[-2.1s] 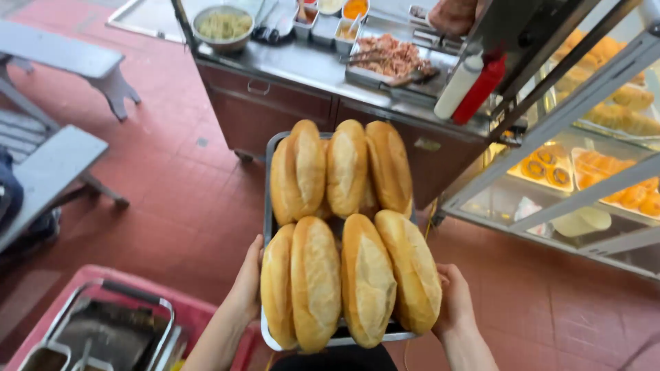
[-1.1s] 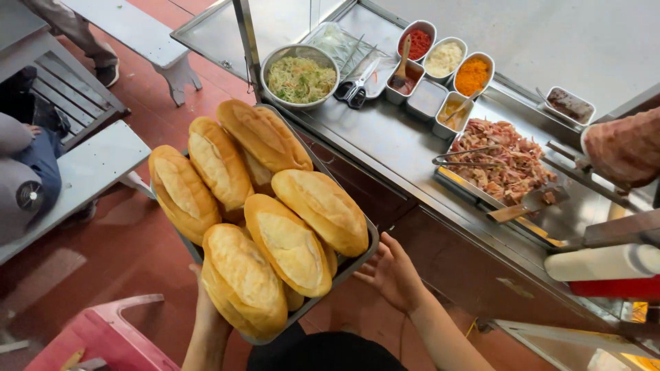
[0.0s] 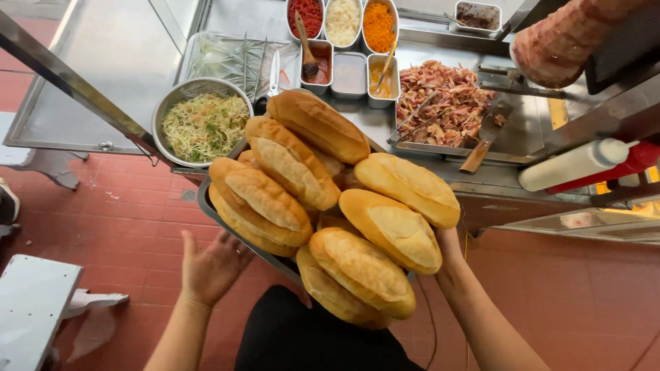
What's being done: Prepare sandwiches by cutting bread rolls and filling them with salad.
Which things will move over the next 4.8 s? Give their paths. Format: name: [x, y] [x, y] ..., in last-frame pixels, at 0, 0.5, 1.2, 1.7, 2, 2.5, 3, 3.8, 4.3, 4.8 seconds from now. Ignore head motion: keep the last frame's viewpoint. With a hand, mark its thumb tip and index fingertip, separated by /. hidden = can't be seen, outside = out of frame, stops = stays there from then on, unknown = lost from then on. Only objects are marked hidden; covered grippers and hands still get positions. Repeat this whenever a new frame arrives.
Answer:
metal tray of bread rolls: [325, 206] [346, 210] [330, 190] [310, 198] [303, 218] [301, 252] [366, 284] [462, 290] [534, 292] outside
golden-brown bread roll: [318, 126] [335, 137] [278, 126] [259, 142] [238, 175] [236, 226] [311, 240] [432, 234] [506, 236] outside
left hand: [180, 229]/[239, 221] [258, 144]/[285, 169] [237, 164]/[259, 173] [220, 189]/[247, 196] [212, 235]/[239, 236] [236, 277]/[252, 260] [278, 322]/[309, 303] [365, 285]/[380, 292] [426, 283]/[444, 286] [588, 357]/[598, 344]
right hand: [443, 193]/[404, 193] [481, 177]/[451, 178] [458, 233]/[417, 224] [323, 273]/[333, 257] [333, 296]/[345, 280] [352, 356]/[352, 316] outside/[430, 361] outside outside/[486, 363] unknown

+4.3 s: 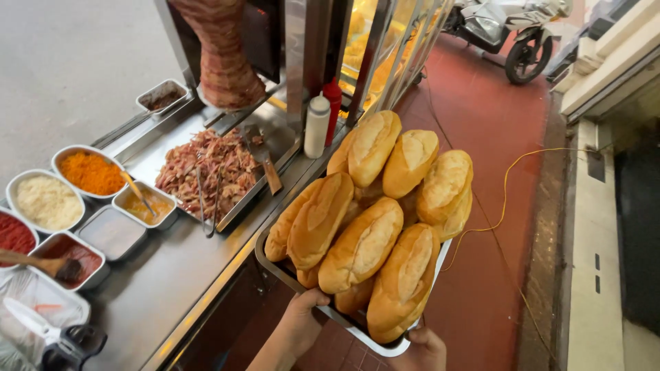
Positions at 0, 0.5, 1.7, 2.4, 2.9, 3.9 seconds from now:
metal tray of bread rolls: [366, 227] [451, 152] outside outside outside outside
golden-brown bread roll: [321, 220] [419, 149] outside outside outside outside
left hand: [324, 300]/[335, 285] [419, 220]/[416, 205] [437, 36]/[423, 25] outside outside outside

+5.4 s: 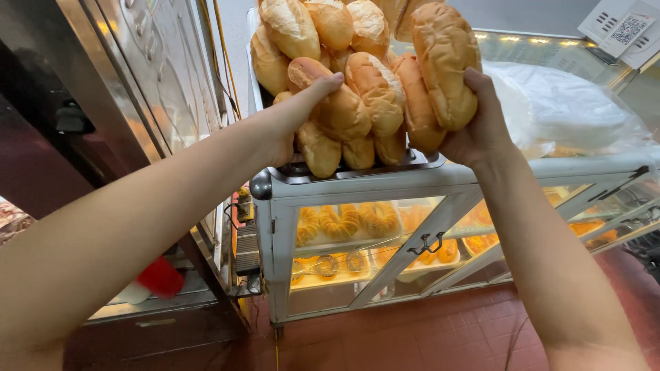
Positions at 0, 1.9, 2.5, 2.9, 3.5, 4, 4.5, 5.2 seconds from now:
bunch of bread rolls: [397, 93] outside outside outside outside outside outside outside
golden-brown bread roll: [330, 99] outside outside outside outside outside outside outside
left hand: [334, 77]/[328, 107] outside outside outside outside outside outside outside

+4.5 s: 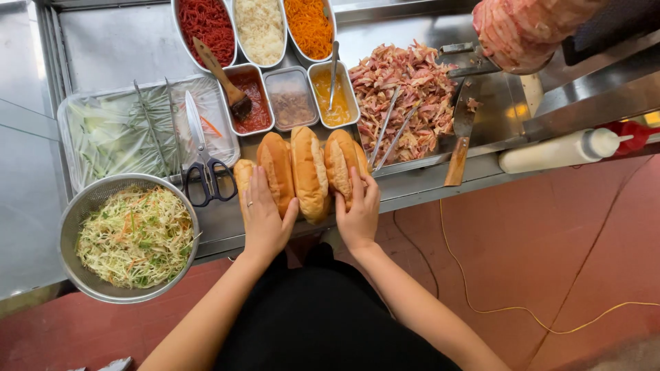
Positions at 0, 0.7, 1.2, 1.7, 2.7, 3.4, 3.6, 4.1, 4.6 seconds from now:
bunch of bread rolls: [307, 175] [294, 189] stops
golden-brown bread roll: [276, 173] [248, 187] [119, 271] [112, 244] [368, 199] [385, 237] [379, 233] [376, 226] [381, 284]
black-handled scissors: [203, 156] [203, 156] [203, 156] [205, 161] outside outside outside outside outside
left hand: [297, 202]/[261, 167] [252, 193]/[229, 181] [82, 287]/[130, 246] [66, 226]/[123, 220] [359, 181]/[361, 162] [386, 228]/[373, 192] [376, 222]/[368, 187] [374, 217]/[359, 178] [381, 271]/[366, 226]
right hand: [334, 195]/[350, 167] [326, 223]/[319, 213] [213, 213]/[201, 213] [208, 187]/[219, 172] outside outside outside outside outside/[353, 366]

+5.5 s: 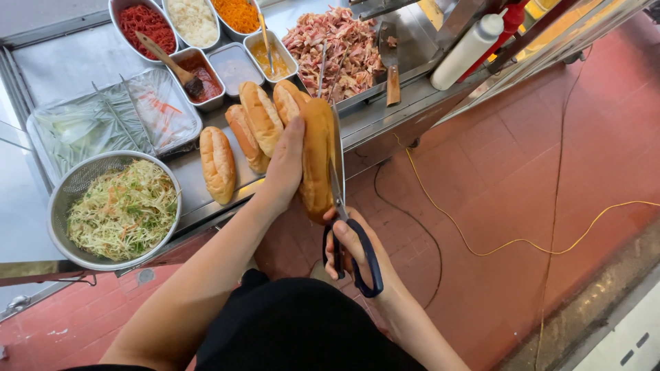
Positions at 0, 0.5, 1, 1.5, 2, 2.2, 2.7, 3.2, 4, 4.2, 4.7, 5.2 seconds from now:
golden-brown bread roll: [319, 161] [295, 163] [302, 181] [284, 181] [115, 187] [126, 200] [172, 196] [270, 180] [337, 199] [332, 203] [342, 206] [332, 208]
black-handled scissors: [341, 209] [334, 221] [335, 224] [327, 217] [251, 231] [217, 218] [197, 187] stops
left hand: [293, 121]/[315, 122] [274, 128]/[291, 115] [295, 163]/[304, 146] [276, 156]/[284, 136] [31, 173]/[112, 159] [72, 180]/[125, 179] [169, 187]/[152, 176] [279, 178]/[252, 148] [320, 219]/[311, 181] [324, 219]/[312, 182] [331, 198]/[327, 162] [310, 183]/[309, 162]
right hand: [339, 222]/[325, 216] [344, 234]/[319, 237] [348, 234]/[321, 237] [329, 227]/[319, 235] [247, 244]/[256, 246] [209, 233]/[224, 224] [211, 189]/[214, 179] [281, 198]/[287, 163] [351, 184]/[344, 190] [337, 195]/[345, 181] [349, 189]/[354, 162] [352, 182]/[356, 166]

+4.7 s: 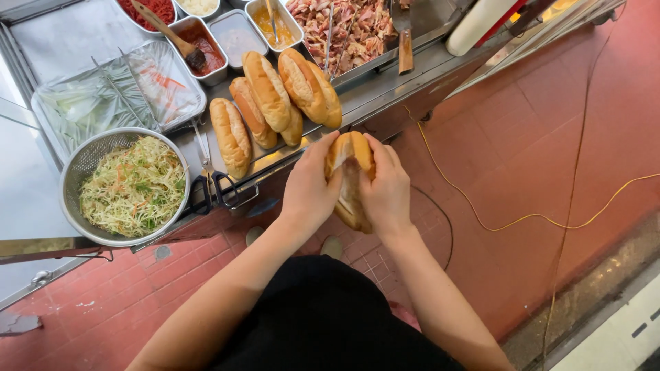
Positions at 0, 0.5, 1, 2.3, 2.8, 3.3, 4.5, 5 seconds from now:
golden-brown bread roll: [352, 179] [341, 181] [324, 153] [331, 184] [312, 205] [215, 212] [110, 239] [99, 222]
metal tongs: [126, 90] [126, 90] [126, 90] [126, 90] [126, 90] [126, 90] [121, 72] [161, 149]
left hand: [339, 171]/[335, 133] [318, 156]/[316, 134] [320, 187]/[312, 154] [317, 194]/[308, 158] [300, 220]/[297, 183] [207, 211]/[195, 183] [89, 255]/[101, 238] [77, 231]/[90, 223]
right hand: [359, 161]/[364, 133] [361, 155]/[365, 137] [327, 190]/[338, 132] [334, 200]/[329, 159] [316, 201]/[317, 195] [233, 232]/[209, 178] [143, 98]/[153, 94] [199, 173]/[185, 135]

